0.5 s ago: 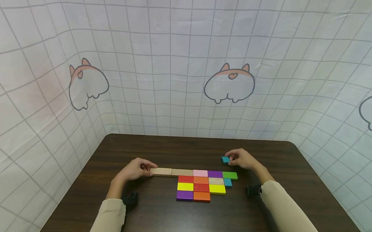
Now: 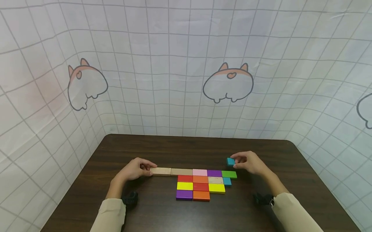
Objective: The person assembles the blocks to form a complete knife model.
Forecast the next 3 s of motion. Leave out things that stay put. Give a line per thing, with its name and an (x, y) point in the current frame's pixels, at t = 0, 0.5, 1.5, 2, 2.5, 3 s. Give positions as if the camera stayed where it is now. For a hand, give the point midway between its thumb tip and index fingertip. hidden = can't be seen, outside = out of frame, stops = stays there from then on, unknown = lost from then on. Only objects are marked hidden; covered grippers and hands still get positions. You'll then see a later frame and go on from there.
small teal square block: (231, 162) (233, 176) (217, 196) (216, 197) stops
right hand: (230, 160) (232, 175) (217, 194) (216, 195) stops

